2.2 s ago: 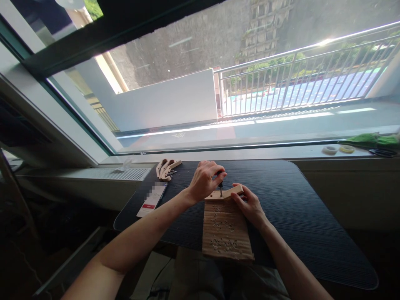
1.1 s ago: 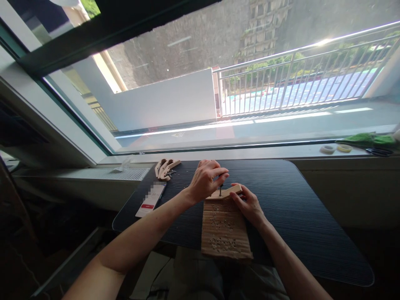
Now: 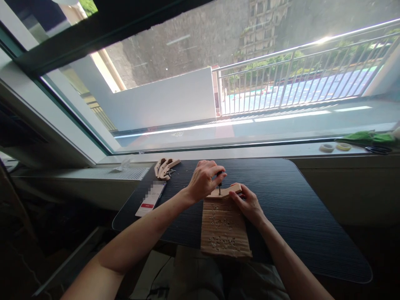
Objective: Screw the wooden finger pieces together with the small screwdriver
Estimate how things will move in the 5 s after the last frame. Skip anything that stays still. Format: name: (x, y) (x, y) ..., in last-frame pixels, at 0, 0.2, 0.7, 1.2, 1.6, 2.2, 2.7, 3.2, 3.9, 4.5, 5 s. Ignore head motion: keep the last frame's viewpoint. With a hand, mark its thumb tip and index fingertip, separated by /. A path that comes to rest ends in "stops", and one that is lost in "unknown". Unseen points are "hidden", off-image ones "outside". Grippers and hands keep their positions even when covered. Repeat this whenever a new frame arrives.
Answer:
small black screwdriver: (220, 184) (220, 184) (220, 184) (220, 184) (220, 184) (215, 184) (215, 186) (212, 186) (212, 185) (212, 184) (214, 183)
curved wooden finger assembly: (223, 193) (223, 193) (223, 193) (222, 193) (222, 193) (215, 195) stops
left hand: (226, 175)/(226, 172) (225, 174)/(227, 170) (225, 174)/(227, 168) (225, 174)/(227, 169) (223, 174)/(228, 167) (219, 182)/(213, 160) (203, 193)/(192, 175) (206, 198)/(201, 181) (206, 198)/(198, 179) stops
right hand: (231, 192)/(231, 187) (231, 192)/(231, 187) (232, 192)/(231, 187) (232, 192)/(231, 187) (233, 192)/(233, 183) (211, 177)/(210, 178) (219, 182)/(212, 184) (216, 181)/(217, 189) (216, 180)/(214, 187) (215, 178)/(215, 182) (218, 178)/(211, 178)

